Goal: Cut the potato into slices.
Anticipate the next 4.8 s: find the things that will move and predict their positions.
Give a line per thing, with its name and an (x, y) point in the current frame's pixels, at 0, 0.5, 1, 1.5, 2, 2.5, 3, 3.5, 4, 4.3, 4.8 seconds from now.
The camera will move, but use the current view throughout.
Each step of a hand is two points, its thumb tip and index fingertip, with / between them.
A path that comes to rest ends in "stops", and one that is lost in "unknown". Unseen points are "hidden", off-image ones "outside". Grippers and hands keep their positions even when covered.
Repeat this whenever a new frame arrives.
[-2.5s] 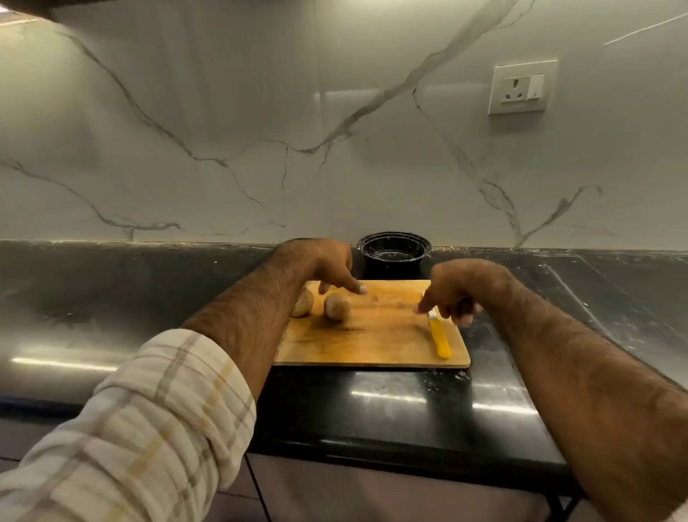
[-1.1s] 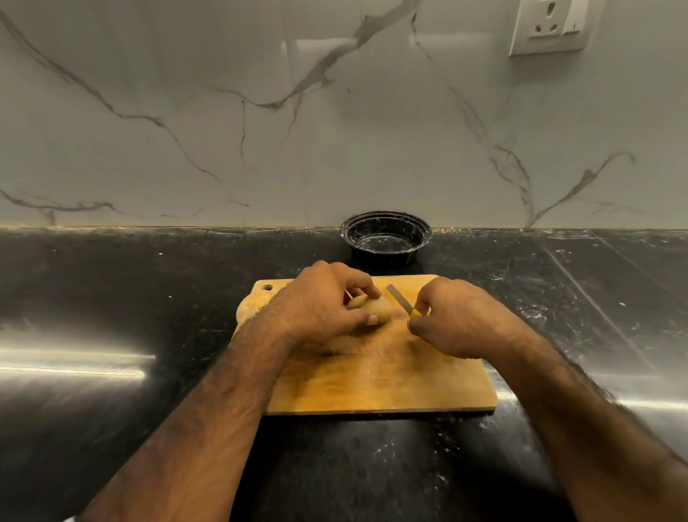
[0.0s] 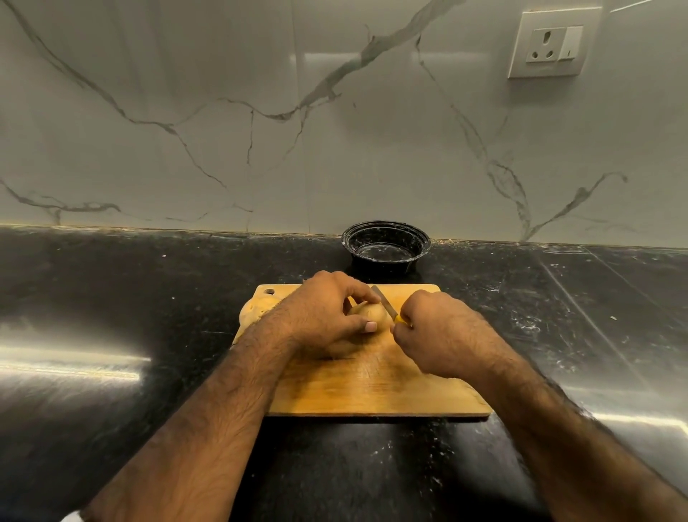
right hand: (395, 322)/(403, 323) (395, 324)/(398, 315) (391, 327)/(397, 316) (392, 334)/(398, 318) (399, 322)/(409, 324) (393, 325)/(403, 334) (392, 327)/(401, 335) (397, 356)/(392, 351) (399, 330)/(406, 342) (395, 329)/(400, 330) (395, 337)/(400, 336)

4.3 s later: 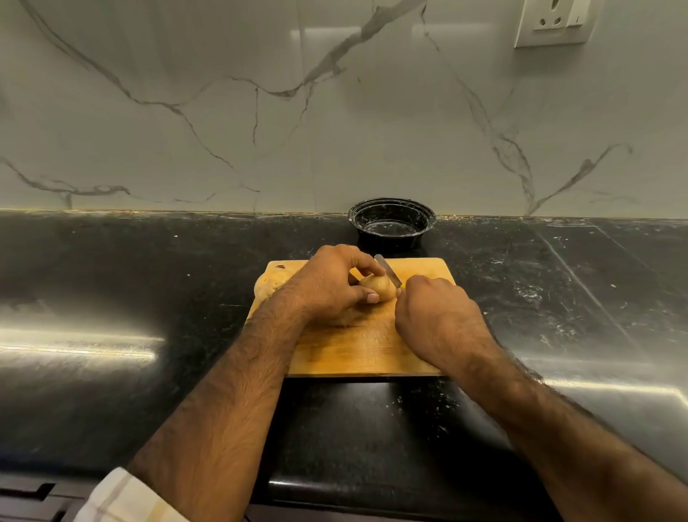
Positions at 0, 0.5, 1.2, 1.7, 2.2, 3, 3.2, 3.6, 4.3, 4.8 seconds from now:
yellow-handled knife: (401, 287) (402, 293) (420, 307) (393, 282) (394, 288) (402, 311) (405, 291) (396, 285) (400, 306) (403, 323)
right hand: (402, 297)/(407, 299) (403, 305)/(408, 303) (424, 316)/(430, 319) (392, 290)/(400, 287) (396, 296)/(400, 294) (409, 327)/(409, 331) (408, 299)/(414, 303) (394, 291)/(404, 296) (389, 300)/(394, 298) (413, 346)/(407, 344)

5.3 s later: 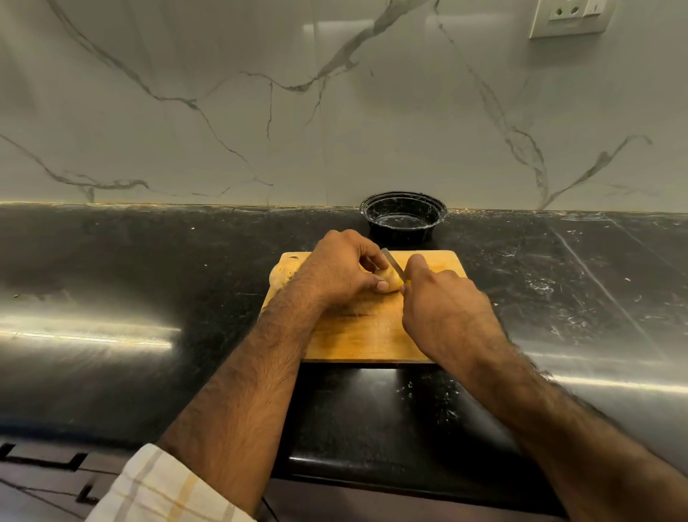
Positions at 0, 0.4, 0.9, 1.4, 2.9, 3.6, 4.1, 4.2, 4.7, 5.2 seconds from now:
yellow-handled knife: (404, 279) (401, 273) (399, 275) (404, 292) (424, 295) (423, 294) (421, 288) (421, 287) (412, 284) (409, 282)
small potato: (387, 279) (384, 280) (384, 279) (387, 277) (383, 267) (373, 274) (382, 277) stops
left hand: (387, 283)/(386, 265) (385, 281)/(386, 265) (385, 280)/(386, 264) (392, 288)/(386, 266) (382, 274)/(384, 253) (377, 277)/(379, 248) (391, 277)/(382, 259) (394, 280)/(384, 262) stops
right hand: (408, 294)/(411, 276) (400, 279)/(407, 269) (400, 281)/(401, 271) (408, 316)/(402, 304) (422, 293)/(425, 292) (418, 292)/(422, 283) (417, 293)/(425, 295) (416, 289)/(425, 292) (409, 285)/(418, 295) (405, 287)/(415, 296)

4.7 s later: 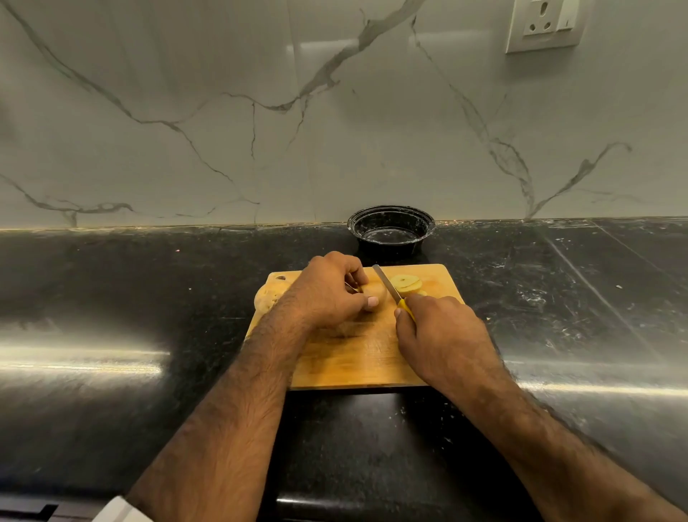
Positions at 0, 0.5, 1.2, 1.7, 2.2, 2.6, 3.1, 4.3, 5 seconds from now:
yellow-handled knife: (401, 302) (398, 300) (399, 307) (401, 293) (393, 295) (387, 286) (403, 314) (397, 301) (407, 330)
right hand: (397, 303)/(407, 313) (393, 305)/(405, 314) (397, 313)/(405, 322) (401, 299)/(410, 313) (393, 297)/(400, 310) (379, 300)/(390, 283) (403, 325)/(407, 319) (393, 308)/(406, 319) (414, 347)/(414, 348)

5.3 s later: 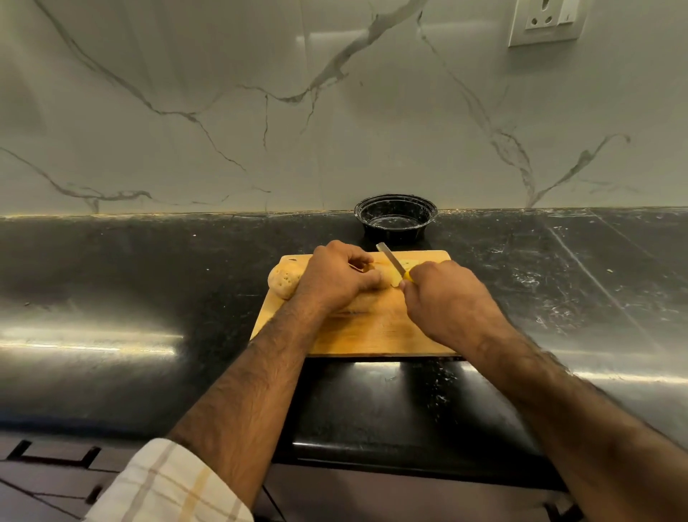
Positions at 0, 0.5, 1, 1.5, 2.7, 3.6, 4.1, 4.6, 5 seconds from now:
yellow-handled knife: (405, 274) (393, 269) (395, 288) (400, 273) (399, 296) (410, 300) (405, 289) (400, 278) (395, 278)
right hand: (404, 282)/(416, 292) (391, 274)/(400, 285) (397, 299)/(398, 298) (398, 276)/(408, 285) (404, 313)/(403, 314) (415, 310)/(420, 315) (402, 293)/(413, 302) (394, 281)/(402, 271) (392, 281)/(405, 297)

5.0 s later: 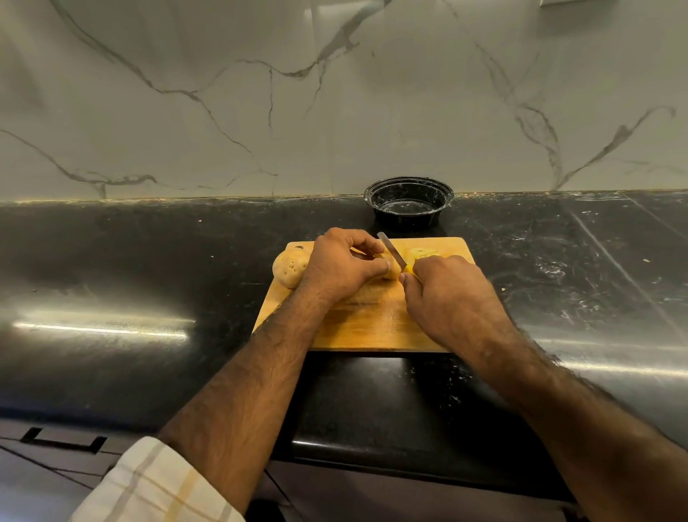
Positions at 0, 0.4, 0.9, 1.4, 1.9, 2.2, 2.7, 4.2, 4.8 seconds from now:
yellow-handled knife: (406, 268) (403, 264) (406, 278) (408, 288) (420, 299) (419, 271) (402, 268) (399, 287) (405, 287)
right hand: (403, 271)/(418, 288) (404, 275)/(411, 278) (403, 282)/(413, 286) (409, 299)/(412, 303) (430, 313)/(436, 319) (417, 273)/(431, 292) (402, 276)/(412, 286) (402, 292)/(407, 291) (402, 294)/(411, 303)

